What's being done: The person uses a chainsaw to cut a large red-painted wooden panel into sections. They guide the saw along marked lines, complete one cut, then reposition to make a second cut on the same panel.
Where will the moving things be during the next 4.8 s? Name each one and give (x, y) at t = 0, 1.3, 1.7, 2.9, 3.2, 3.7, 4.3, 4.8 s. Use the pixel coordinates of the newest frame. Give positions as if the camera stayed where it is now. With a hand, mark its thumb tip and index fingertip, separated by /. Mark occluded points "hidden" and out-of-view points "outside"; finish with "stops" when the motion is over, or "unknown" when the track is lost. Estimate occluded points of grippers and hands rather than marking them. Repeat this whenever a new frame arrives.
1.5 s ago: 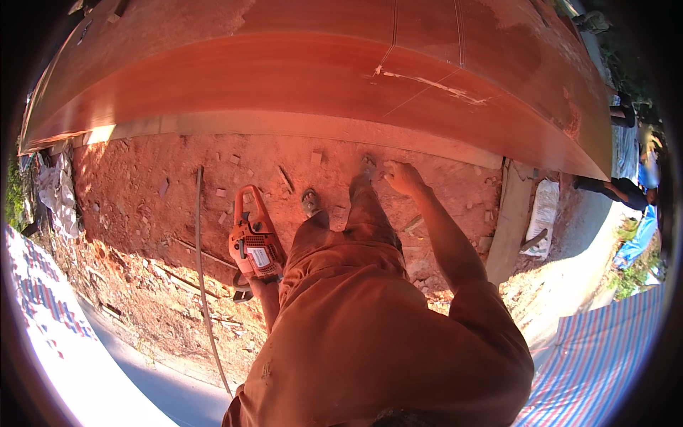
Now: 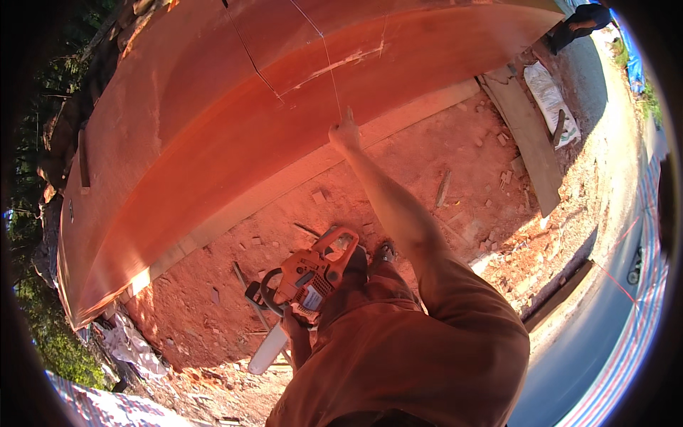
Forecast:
orange chainsaw: (302, 285) (335, 260) (387, 256) (365, 251) (360, 249) (359, 238) stops
left hand: (289, 306)/(291, 315) (318, 285)/(319, 288) (386, 285)/(371, 278) (363, 269)/(345, 266) (358, 263)/(340, 261) (355, 252)/(338, 251) (354, 251)/(335, 250) (353, 249)/(333, 253)
right hand: (335, 126)/(351, 107) (396, 273)/(392, 263) (418, 305)/(422, 298) (383, 313)/(389, 303) (380, 312)/(387, 304) (379, 305)/(386, 298) stops

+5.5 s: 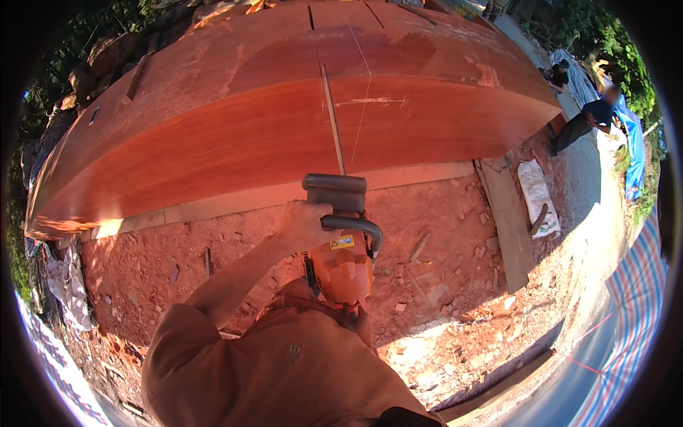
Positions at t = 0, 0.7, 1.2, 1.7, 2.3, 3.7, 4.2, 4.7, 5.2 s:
orange chainsaw: (340, 231) (339, 230) (339, 230) (337, 228) (338, 228) (335, 222) (335, 218) (334, 212) (332, 208)
left hand: (340, 226)/(321, 225) (337, 227)/(318, 225) (337, 225)/(319, 223) (337, 226)/(321, 220) (339, 226)/(322, 220) (334, 216)/(322, 211) (335, 212)/(322, 207) (333, 203)/(322, 198) (330, 200)/(320, 193)
right hand: (338, 309)/(346, 305) (339, 310)/(347, 300) (338, 305)/(346, 301) (337, 305)/(343, 300) (336, 305)/(344, 296) (334, 299)/(342, 292) (334, 296)/(343, 287) (331, 289)/(343, 287) (330, 283)/(340, 279)

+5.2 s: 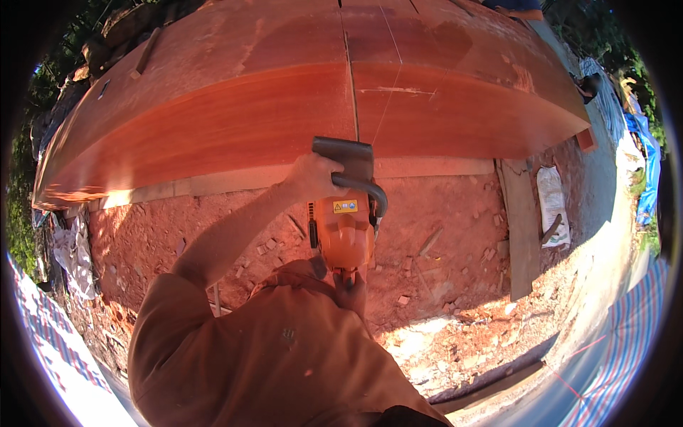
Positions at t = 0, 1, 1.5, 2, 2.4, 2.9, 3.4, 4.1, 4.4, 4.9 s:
orange chainsaw: (345, 197) (341, 188) (345, 206) (374, 252) (387, 271) (394, 267) (422, 234) (412, 202) (423, 209) (412, 208)
left hand: (344, 190)/(334, 181) (340, 183)/(331, 173) (349, 207)/(332, 198) (382, 274)/(366, 255) (395, 285)/(380, 266) (413, 281)/(402, 276) (288, 132)/(289, 134) (365, 180)/(362, 192) (366, 172)/(368, 183) (157, 50)/(169, 40)
right hand: (336, 274)/(347, 270) (330, 268)/(341, 264) (332, 279)/(345, 272) (343, 304)/(350, 289) (379, 323)/(387, 311) (404, 282)/(416, 274) (422, 263)/(430, 270) (410, 241)/(421, 249) (412, 243)/(431, 250) (409, 235)/(420, 245)

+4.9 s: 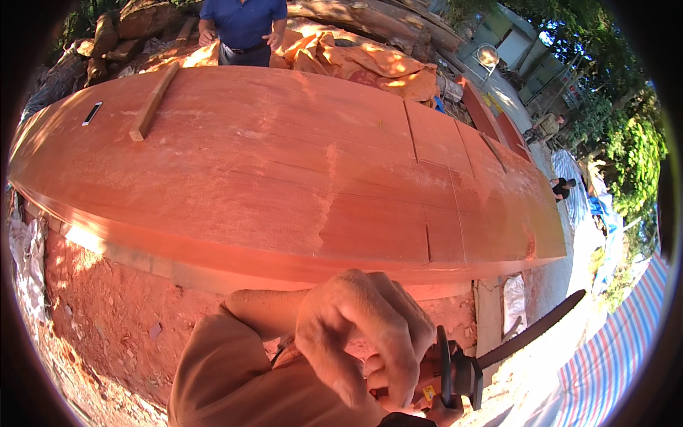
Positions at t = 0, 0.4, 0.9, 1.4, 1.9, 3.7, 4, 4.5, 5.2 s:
orange chainsaw: (440, 375) (465, 380) (439, 380) (431, 386) (432, 380) (415, 396) (417, 410) (407, 407) (386, 392)
left hand: (371, 393)/(396, 384) (364, 387)/(392, 380) (362, 363)/(376, 366) (393, 363)/(403, 359) (359, 364)/(373, 360) (417, 404)/(432, 386) (417, 420)/(421, 415) (415, 420)/(412, 413) (405, 407)/(400, 399)
right hand: (439, 396)/(443, 399) (446, 399)/(449, 402) (433, 405)/(436, 409) (424, 409)/(427, 413) (425, 404)/(430, 403) (421, 414)/(426, 414) (418, 419)/(424, 420) outside outside/(362, 420)

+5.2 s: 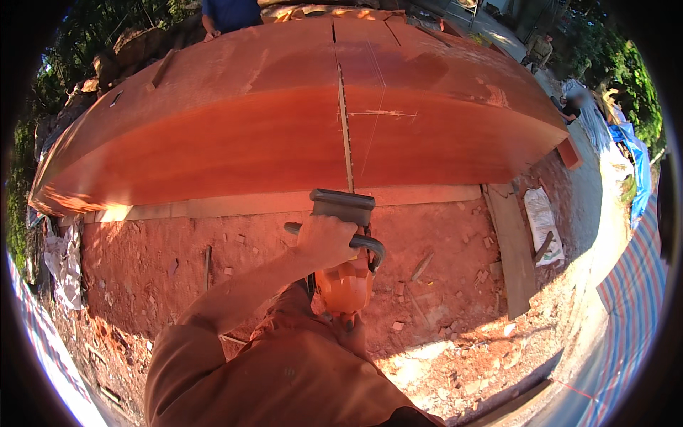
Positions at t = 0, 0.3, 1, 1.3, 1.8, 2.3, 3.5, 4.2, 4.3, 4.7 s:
orange chainsaw: (345, 248) (344, 240) (340, 230) (339, 230) (338, 228) (333, 235) (361, 244) (345, 227) stops
left hand: (354, 249)/(348, 238) (352, 240)/(349, 229) (350, 232)/(342, 219) (349, 231)/(341, 217) (345, 228)/(340, 217) (348, 232)/(335, 220) (380, 252)/(371, 237) (360, 229)/(346, 219) stops
right hand: (334, 317)/(340, 311) (330, 312)/(340, 304) (329, 304)/(339, 295) (328, 303)/(337, 294) (327, 302)/(336, 294) (321, 299)/(332, 290) (341, 313)/(349, 305) (334, 302)/(341, 296) stops

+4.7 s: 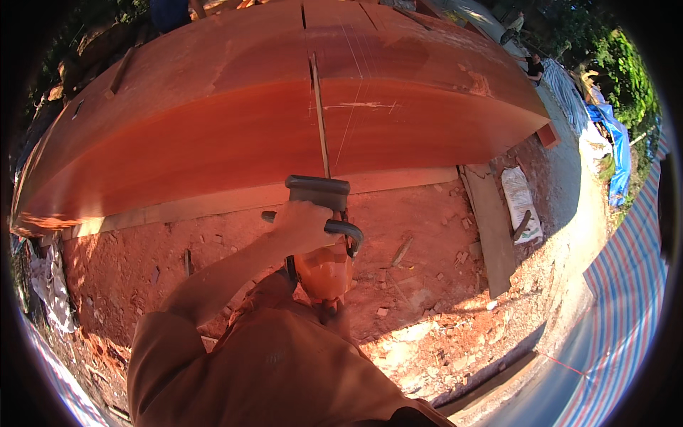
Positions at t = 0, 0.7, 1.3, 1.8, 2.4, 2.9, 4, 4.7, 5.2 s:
orange chainsaw: (321, 233) (323, 235) (321, 231) (321, 231) (319, 228) (317, 226) (313, 204) (312, 194) (312, 193)
left hand: (337, 238)/(321, 228) (338, 239)/(331, 228) (333, 237)/(329, 225) (335, 236)/(324, 224) (331, 233)/(326, 221) (334, 228)/(323, 217) (325, 201)/(314, 193) (323, 189)/(314, 181) (323, 188)/(313, 180)
right hand: (315, 304)/(322, 296) (317, 306)/(323, 296) (317, 304)/(321, 295) (317, 304)/(322, 292) (316, 302)/(322, 292) (314, 301)/(320, 291) (310, 276)/(318, 270) (309, 267)/(317, 265) (308, 266)/(317, 264)

